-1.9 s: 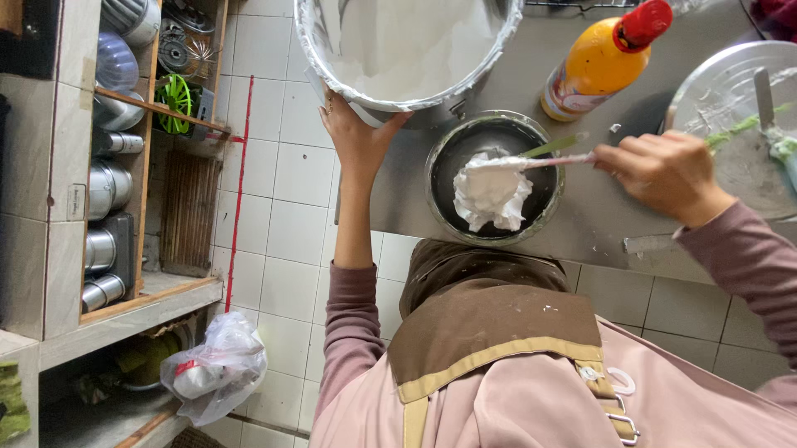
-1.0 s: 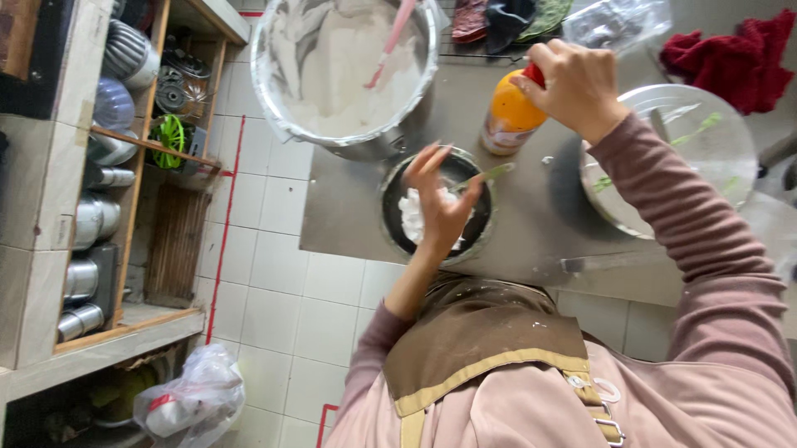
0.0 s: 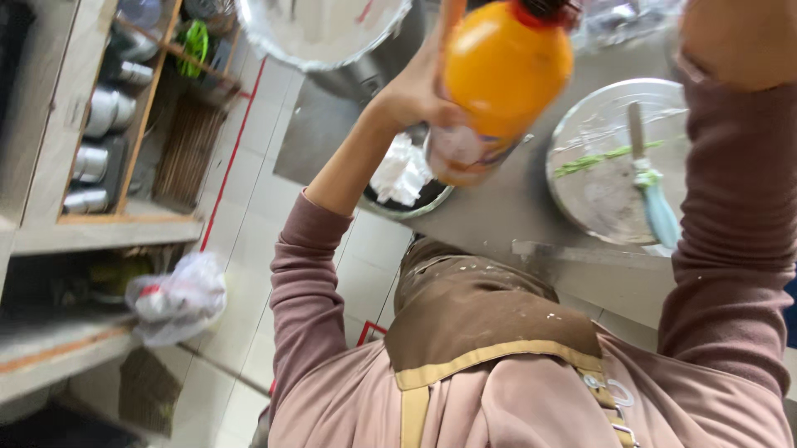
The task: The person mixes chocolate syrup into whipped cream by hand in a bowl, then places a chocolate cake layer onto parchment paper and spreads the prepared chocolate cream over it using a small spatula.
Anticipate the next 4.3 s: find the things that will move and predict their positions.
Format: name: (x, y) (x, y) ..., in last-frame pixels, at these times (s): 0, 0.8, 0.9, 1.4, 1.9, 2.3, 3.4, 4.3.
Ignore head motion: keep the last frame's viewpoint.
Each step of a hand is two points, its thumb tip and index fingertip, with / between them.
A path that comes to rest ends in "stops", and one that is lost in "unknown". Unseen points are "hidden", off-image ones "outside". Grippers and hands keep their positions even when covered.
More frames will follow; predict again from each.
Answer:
orange syrup bottle: (496, 90) (344, 240) (343, 243) (339, 250) (337, 253) (335, 254) (353, 227) (414, 163)
red bottle cap: hidden (554, 127) (555, 132) (548, 139) (546, 144) (545, 146) (433, 151) (411, 114)
left hand: (470, 120)/outside (342, 227)/(352, 192) (341, 224)/(352, 195) (341, 223)/(352, 202) (338, 219)/(353, 205) (338, 217)/(353, 203) (353, 241)/(345, 181) (431, 194)/(394, 118)
right hand: (652, 1)/outside (563, 112)/(573, 98) (567, 115)/(574, 103) (561, 122)/(565, 115) (559, 125)/(563, 120) (557, 123)/(561, 120) (427, 168)/(424, 136) (404, 145)/(403, 104)

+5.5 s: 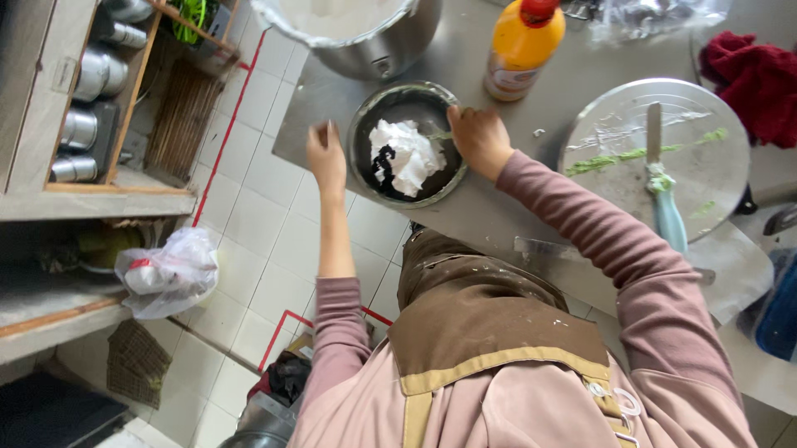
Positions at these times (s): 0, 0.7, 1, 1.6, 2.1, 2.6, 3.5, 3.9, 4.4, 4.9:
small metal bowl of cream: (408, 144) (414, 143) (412, 150) (413, 152) (416, 154) (414, 146) (411, 147) (406, 150) (413, 151) (412, 164)
small green spatula: (440, 134) (456, 196) (461, 179) (460, 165) (459, 179) (438, 191) (451, 136) (446, 153) (426, 150) (441, 186)
left hand: (332, 123)/(335, 126) (349, 147)/(358, 151) (347, 150)/(355, 161) (347, 155)/(356, 155) (355, 149)/(361, 139) (354, 149)/(362, 138) (355, 144)/(364, 156) (351, 151)/(359, 144) (356, 149)/(364, 166) (354, 159)/(362, 154)
right hand: (459, 126)/(459, 116) (481, 201)/(473, 204) (480, 193)/(474, 187) (470, 171)/(464, 166) (468, 179)/(465, 175) (446, 196)/(448, 197) (459, 155)/(463, 154) (454, 168)/(447, 161) (442, 160)/(444, 160) (463, 185)/(453, 181)

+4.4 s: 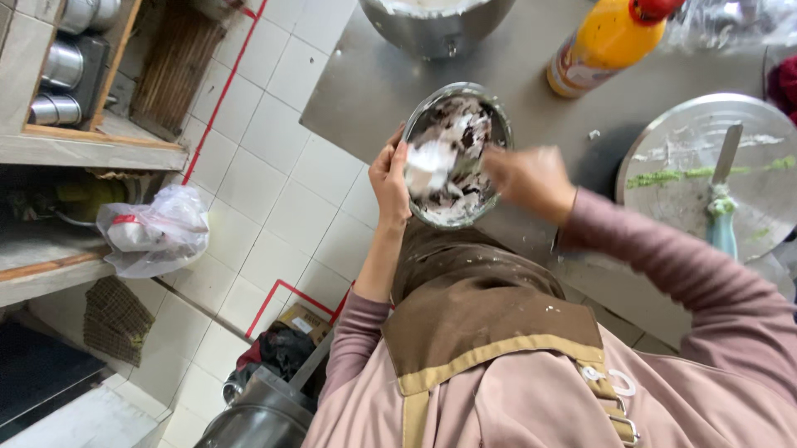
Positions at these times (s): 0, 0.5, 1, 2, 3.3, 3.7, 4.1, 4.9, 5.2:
small metal bowl of cream: (456, 156) (453, 169) (457, 160) (446, 153) (464, 164) (464, 160) (473, 161) (464, 150) (459, 161)
small green spatula: (466, 156) (475, 193) (490, 133) (483, 209) (499, 145) (469, 191) (491, 148) (482, 202) (494, 196)
left hand: (398, 147)/(405, 166) (394, 157)/(403, 153) (402, 151)/(401, 176) (393, 147)/(396, 135) (410, 153)/(420, 155) (407, 150)/(415, 144) (419, 150)/(422, 173) (410, 138)/(420, 158) (406, 148)/(417, 152)
right hand: (491, 170)/(493, 170) (506, 198)/(497, 192) (514, 171)/(500, 162) (507, 212)/(506, 212) (521, 160)/(512, 151) (503, 214)/(479, 197) (508, 163)/(505, 160) (495, 214)/(499, 216) (521, 210)/(510, 195)

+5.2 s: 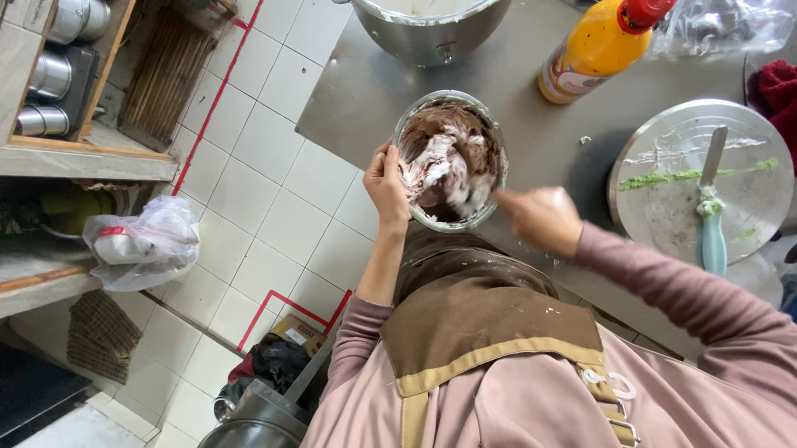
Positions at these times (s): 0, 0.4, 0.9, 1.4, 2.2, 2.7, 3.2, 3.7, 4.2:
small green spatula: (486, 194) (477, 196) (463, 156) (466, 199) (491, 138) (500, 115) (468, 167) (493, 164) (473, 181)
right hand: (513, 207)/(501, 193) (512, 215)/(487, 197) (497, 171)/(488, 164) (496, 216)/(480, 205) (513, 154)/(508, 149) (541, 125)/(525, 117) (483, 176)/(480, 167) (521, 187)/(505, 169) (506, 198)/(486, 184)

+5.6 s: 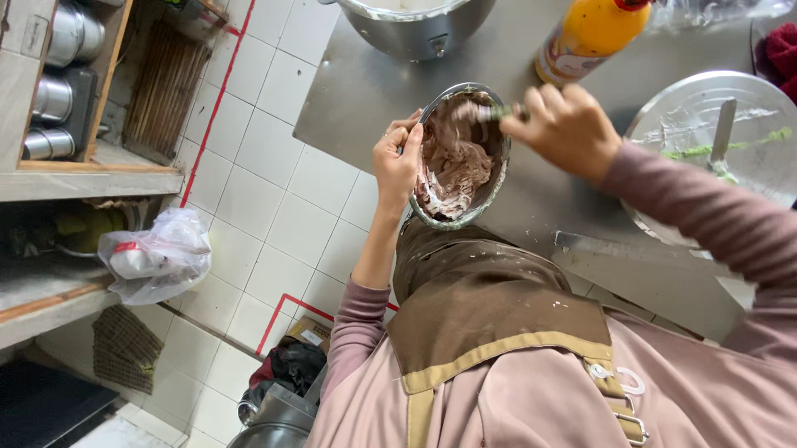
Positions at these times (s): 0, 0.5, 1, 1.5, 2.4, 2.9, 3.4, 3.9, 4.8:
small metal bowl of cream: (458, 156) (443, 144) (439, 148) (454, 146) (457, 145) (460, 151) (458, 146) (461, 148) (454, 149)
small green spatula: (487, 113) (482, 208) (474, 189) (470, 134) (469, 177) (500, 145) (488, 144) (478, 180) (506, 170)
left hand: (417, 130)/(415, 156) (391, 129)/(404, 137) (379, 133)/(390, 131) (397, 129)/(408, 137) (395, 132)/(406, 132) (409, 135)/(416, 144) (405, 139)/(416, 152) (408, 134)/(419, 147) (408, 127)/(405, 155)
right hand: (535, 117)/(525, 118) (502, 215)/(506, 211) (503, 203)/(494, 199) (504, 150)/(492, 138) (497, 197)/(487, 190) (522, 173)/(508, 157) (521, 162)/(518, 155) (506, 193)/(493, 186) (537, 184)/(521, 169)

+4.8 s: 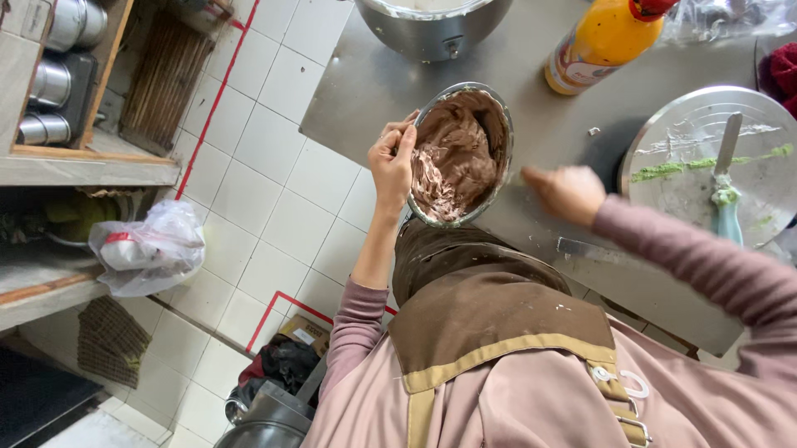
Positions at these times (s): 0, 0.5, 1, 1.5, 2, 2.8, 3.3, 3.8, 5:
small metal bowl of cream: (458, 154) (462, 157) (458, 156) (467, 156) (453, 151) (460, 146) (449, 157) (455, 152) (445, 164)
small green spatula: (508, 175) (494, 129) (480, 190) (486, 136) (485, 153) (461, 167) (505, 154) (449, 179) (469, 107)
left hand: (413, 131)/(409, 159) (409, 141)/(420, 147) (400, 140)/(412, 155) (411, 146)/(420, 155) (397, 142)/(410, 152) (406, 132)/(415, 148) (404, 133)/(402, 161) (399, 146)/(411, 155) (409, 121)/(418, 132)
right hand: (539, 191)/(524, 175) (516, 147)/(518, 137) (512, 205)/(492, 181) (508, 141)/(509, 147) (523, 161)/(504, 138) (504, 175)/(494, 174) (534, 164)/(522, 152) (465, 187)/(467, 186) (500, 115)/(499, 114)

